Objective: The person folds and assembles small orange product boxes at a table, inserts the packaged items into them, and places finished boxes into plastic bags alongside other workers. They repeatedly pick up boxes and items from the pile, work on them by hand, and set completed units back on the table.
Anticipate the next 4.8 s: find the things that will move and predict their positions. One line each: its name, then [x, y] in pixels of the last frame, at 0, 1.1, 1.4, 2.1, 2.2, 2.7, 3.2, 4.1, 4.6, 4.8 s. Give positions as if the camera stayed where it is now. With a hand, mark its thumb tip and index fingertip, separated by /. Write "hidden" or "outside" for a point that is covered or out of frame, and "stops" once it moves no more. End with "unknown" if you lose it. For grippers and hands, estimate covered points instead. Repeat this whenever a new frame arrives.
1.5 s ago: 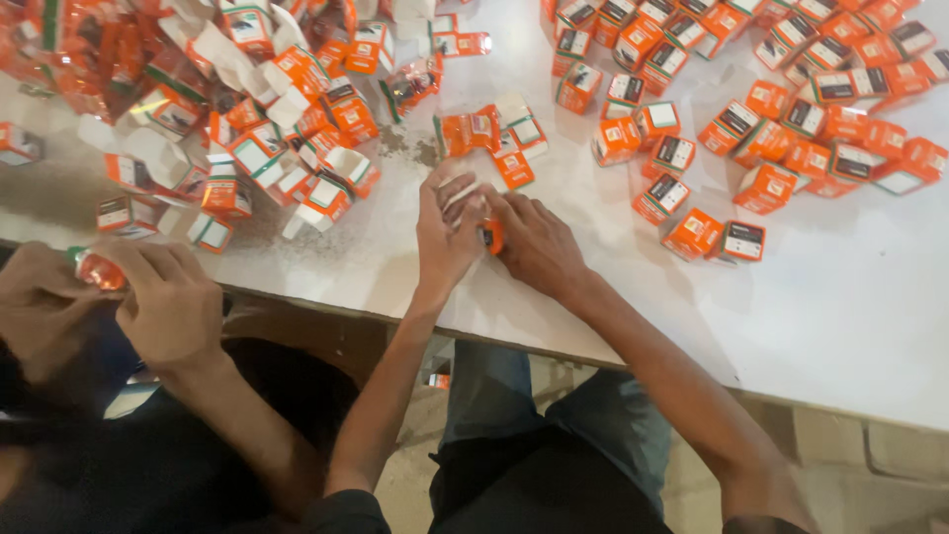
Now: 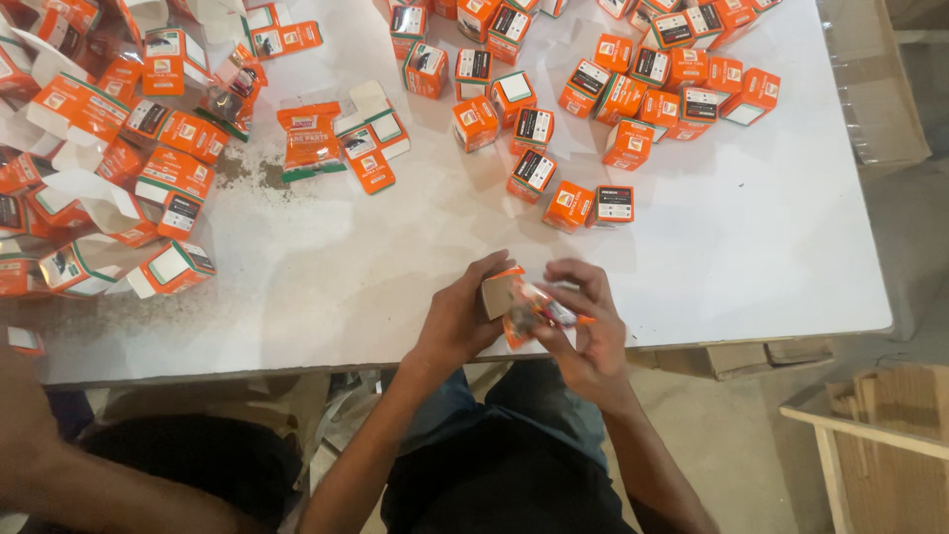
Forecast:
small orange product box: [503, 292] [502, 301] [503, 297] [489, 288] [490, 285] [493, 288] [491, 275] [495, 285] stops
orange and green plastic packet: [540, 311] [517, 295] [516, 294] [494, 284] [495, 282] [498, 289] hidden hidden hidden hidden
left hand: [518, 313]/[502, 250] [524, 318]/[516, 263] [526, 320]/[516, 270] [515, 309]/[498, 260] [511, 313]/[500, 260] [497, 313]/[467, 261] [487, 305]/[489, 270] [495, 325]/[493, 295] [492, 332]/[485, 311] [493, 313]/[486, 290]
right hand: [534, 329]/[538, 286] [516, 335]/[518, 299] [528, 316]/[526, 301] [514, 294]/[492, 270] [503, 311]/[490, 272] [489, 325]/[500, 264] [498, 315]/[494, 274] [513, 311]/[511, 288] [511, 310]/[505, 298] [509, 303]/[506, 288]

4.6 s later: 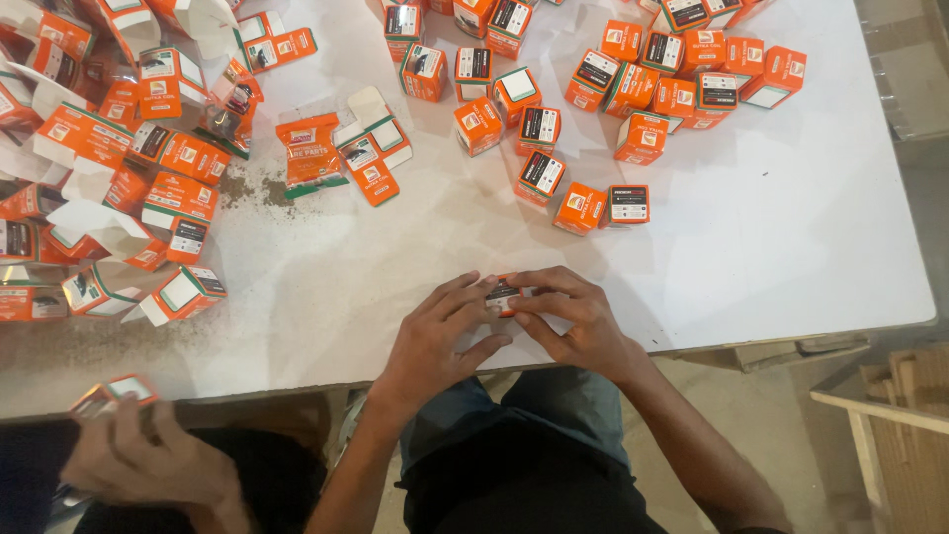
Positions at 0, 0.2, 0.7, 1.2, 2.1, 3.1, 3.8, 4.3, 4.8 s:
small orange product box: [503, 298] [501, 290] [518, 271] [560, 238] stops
small orange product box: hidden hidden hidden hidden [365, 306] [502, 278] [521, 301] [525, 300] [519, 286]
orange and green plastic packet: [311, 153] [311, 153] [311, 153] [311, 153] [495, 235] [568, 320] [525, 292] [527, 305] [520, 289]
left hand: [502, 338]/[494, 318] [502, 319]/[494, 298] [469, 311]/[476, 279] [316, 253]/[299, 227] [389, 311]/[357, 295] [517, 313]/[516, 263] [538, 334]/[518, 246] [541, 329]/[519, 252] [525, 313]/[504, 238]
right hand: [521, 314]/[514, 304] [519, 308]/[515, 293] [529, 286]/[530, 271] [466, 292]/[450, 265] [503, 229]/[502, 210] [602, 291]/[564, 298] [541, 304]/[540, 286] [545, 315]/[540, 296] [519, 309]/[522, 287]

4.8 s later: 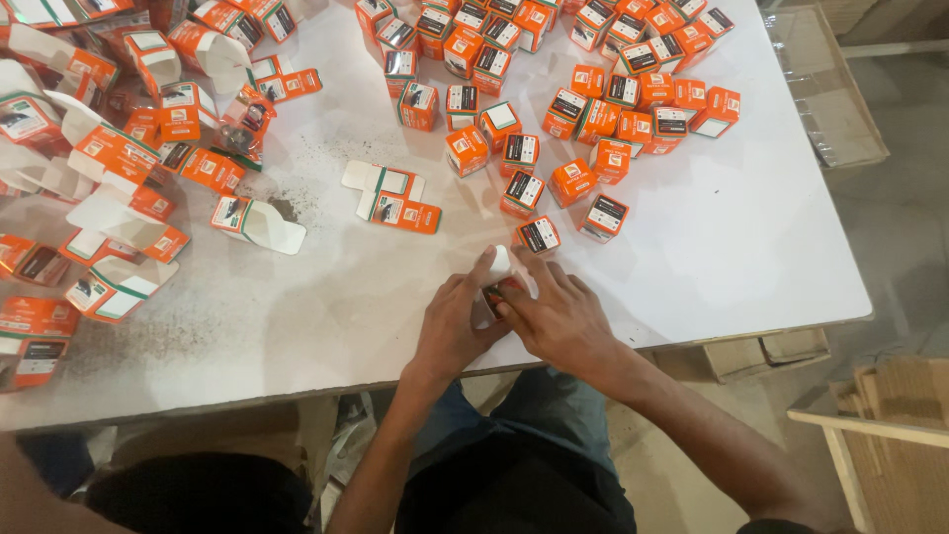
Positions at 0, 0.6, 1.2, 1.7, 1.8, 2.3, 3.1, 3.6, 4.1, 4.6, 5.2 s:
small orange product box: [503, 294] [478, 303] [476, 302] [479, 294] [483, 300] [478, 296] [502, 241] [529, 208] stops
small orange product box: [246, 220] [246, 220] [246, 220] [246, 220] [246, 220] [246, 220] [246, 220] [257, 253] [279, 261] [457, 251] [464, 269]
orange and green plastic packet: [245, 125] [245, 125] [245, 125] [245, 125] [245, 125] [245, 125] [245, 125] [236, 121] [380, 193] [533, 239] [480, 258]
left hand: [509, 320]/[489, 248] [479, 294]/[472, 268] [477, 295]/[472, 278] [470, 320]/[478, 304] [470, 322]/[476, 311] [474, 330]/[477, 308] [407, 281]/[412, 237] [290, 266]/[261, 250] [314, 268]/[245, 242] [492, 276]/[457, 230] [488, 290]/[478, 240]
right hand: [504, 313]/[506, 293] [493, 327]/[504, 286] [481, 333]/[494, 291] [491, 322]/[488, 297] [496, 323]/[497, 309] [499, 313]/[494, 301] [505, 267]/[496, 254] [273, 177]/[236, 113] [383, 206]/[376, 166] [531, 210]/[520, 221] [499, 284]/[503, 246]

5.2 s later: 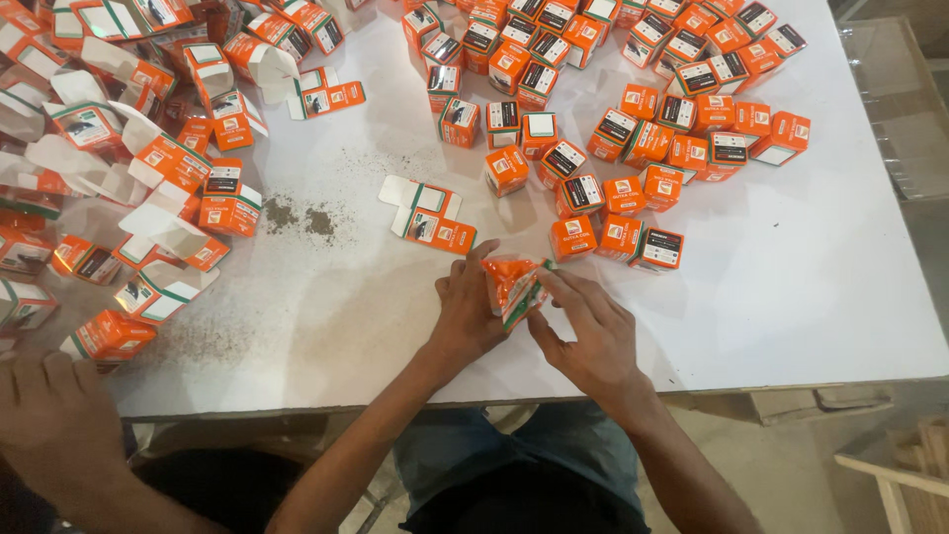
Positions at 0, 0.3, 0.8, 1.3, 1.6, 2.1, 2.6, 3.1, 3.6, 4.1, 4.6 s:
small orange product box: [500, 294] [509, 298] [519, 295] [521, 297] [525, 304] [523, 301] [517, 325] [521, 331] [516, 330] [555, 261] [562, 257]
left hand: [523, 313]/[515, 262] [514, 319]/[515, 262] [534, 328]/[519, 282] [524, 330]/[510, 274] [516, 318]/[503, 271] [513, 343]/[518, 298] [513, 354]/[520, 332] [519, 353]/[518, 335] [504, 354]/[510, 332] [528, 329]/[557, 274] [535, 324]/[562, 269]
right hand: [535, 312]/[542, 275] [539, 312]/[521, 280] [526, 290]/[527, 280] [498, 358]/[519, 292] [518, 352]/[551, 286] [526, 346]/[531, 295] [531, 352]/[530, 326] [536, 349]/[531, 328] [527, 355]/[524, 339] outside/[519, 467] outside

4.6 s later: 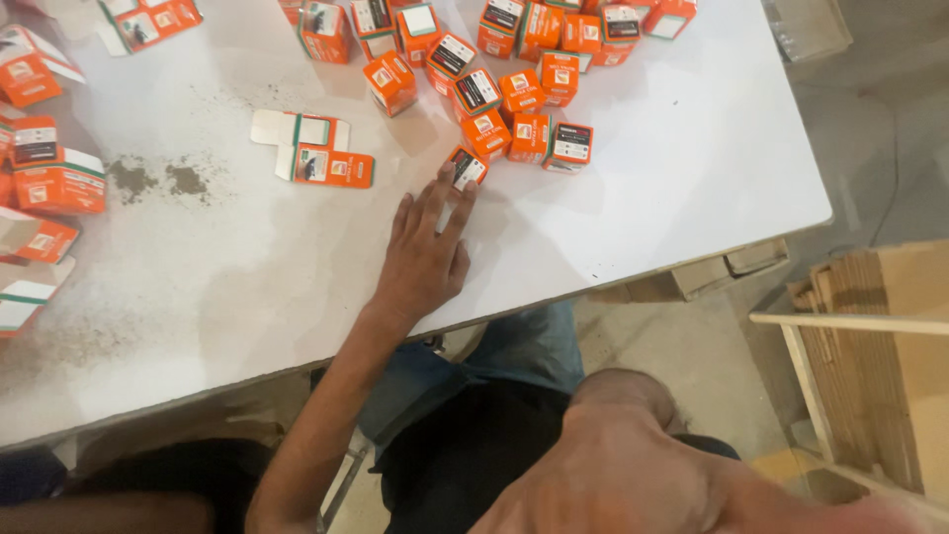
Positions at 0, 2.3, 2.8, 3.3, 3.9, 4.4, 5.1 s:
small orange product box: [466, 168] [460, 169] [460, 169] [460, 169] [460, 169] [427, 123] [433, 126]
orange and green plastic packet: hidden hidden hidden hidden [400, 142] [315, 216] [337, 247]
left hand: [457, 246]/[472, 182] outside outside outside [392, 161]/[405, 115] [396, 247]/[384, 161] outside

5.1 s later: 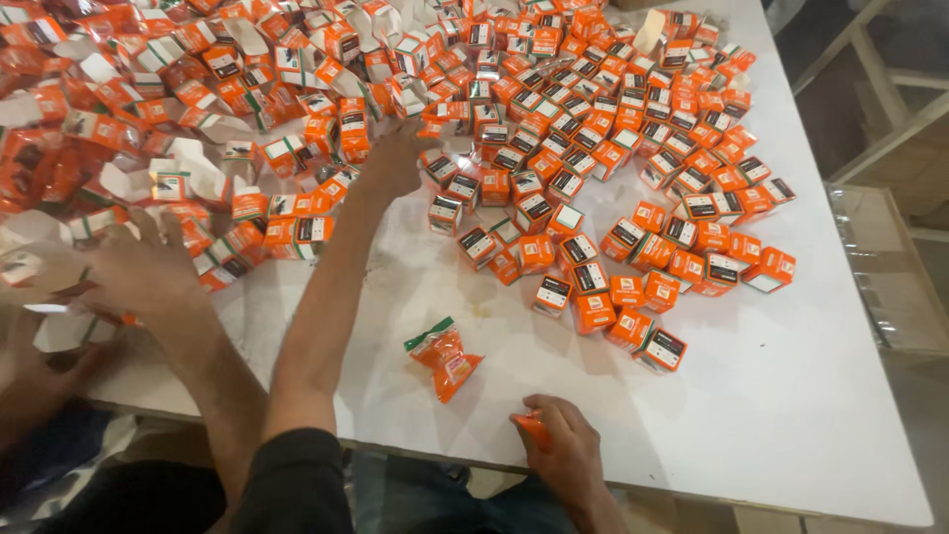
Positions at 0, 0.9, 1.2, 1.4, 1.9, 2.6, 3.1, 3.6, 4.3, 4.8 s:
small orange product box: [531, 430] [545, 405] [550, 390] [549, 401] [557, 418] [559, 414] [550, 392] stops
orange and green plastic packet: hidden [622, 420] [594, 420] [559, 395] [566, 413] [569, 405] [548, 385] hidden hidden hidden
left hand: [414, 162]/[438, 144] [562, 424]/[559, 392] [551, 427]/[554, 367] [556, 434]/[556, 365] [555, 446]/[568, 383] [549, 443]/[569, 385] [545, 408]/[537, 375] [544, 419]/[551, 381] [533, 420]/[533, 403] [539, 420]/[539, 407]
right hand: [516, 419]/[532, 412] [640, 415]/[635, 399] [583, 424]/[609, 405] [557, 409]/[576, 397] [561, 440]/[558, 397] [538, 441]/[560, 404] [556, 432]/[561, 394] [553, 425]/[554, 395] [558, 429]/[566, 410] [553, 418]/[557, 403]

